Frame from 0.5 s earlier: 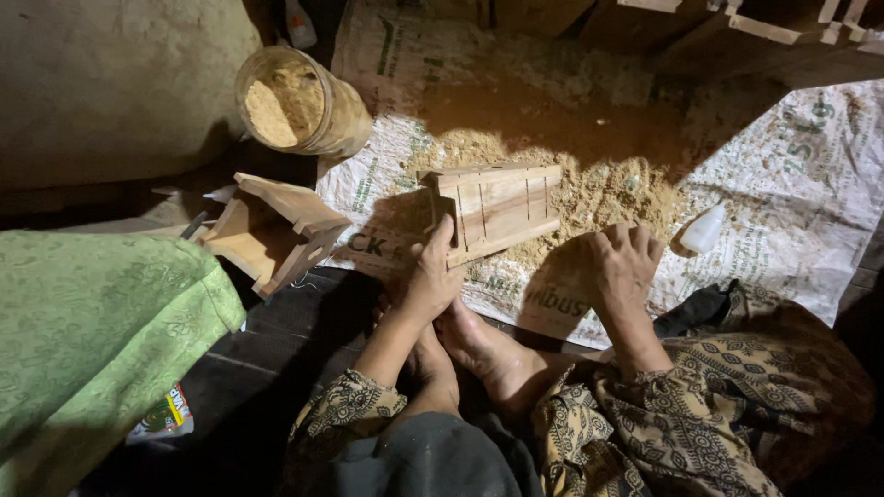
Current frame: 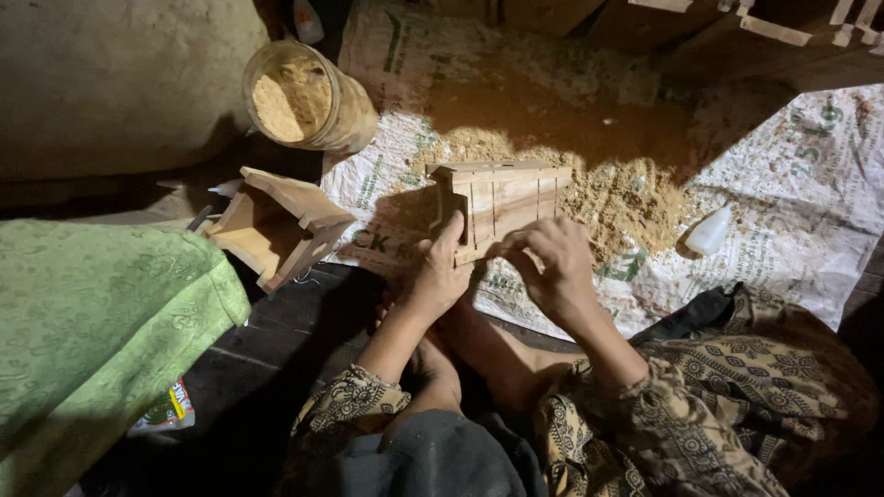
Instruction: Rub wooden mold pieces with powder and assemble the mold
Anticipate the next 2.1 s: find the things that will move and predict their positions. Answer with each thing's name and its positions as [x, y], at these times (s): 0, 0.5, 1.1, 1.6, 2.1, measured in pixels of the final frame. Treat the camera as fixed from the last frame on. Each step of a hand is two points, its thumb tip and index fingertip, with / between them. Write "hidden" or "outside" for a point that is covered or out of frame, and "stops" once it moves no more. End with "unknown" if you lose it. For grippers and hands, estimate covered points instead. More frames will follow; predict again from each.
left hand: [465, 259]/[461, 211] [466, 259]/[466, 215] [459, 261]/[459, 212] [466, 258]/[462, 203] [476, 259]/[472, 226]
right hand: [505, 253]/[509, 250] [495, 236]/[510, 226] [488, 234]/[509, 220] [493, 275]/[500, 237] [577, 258]/[586, 248]

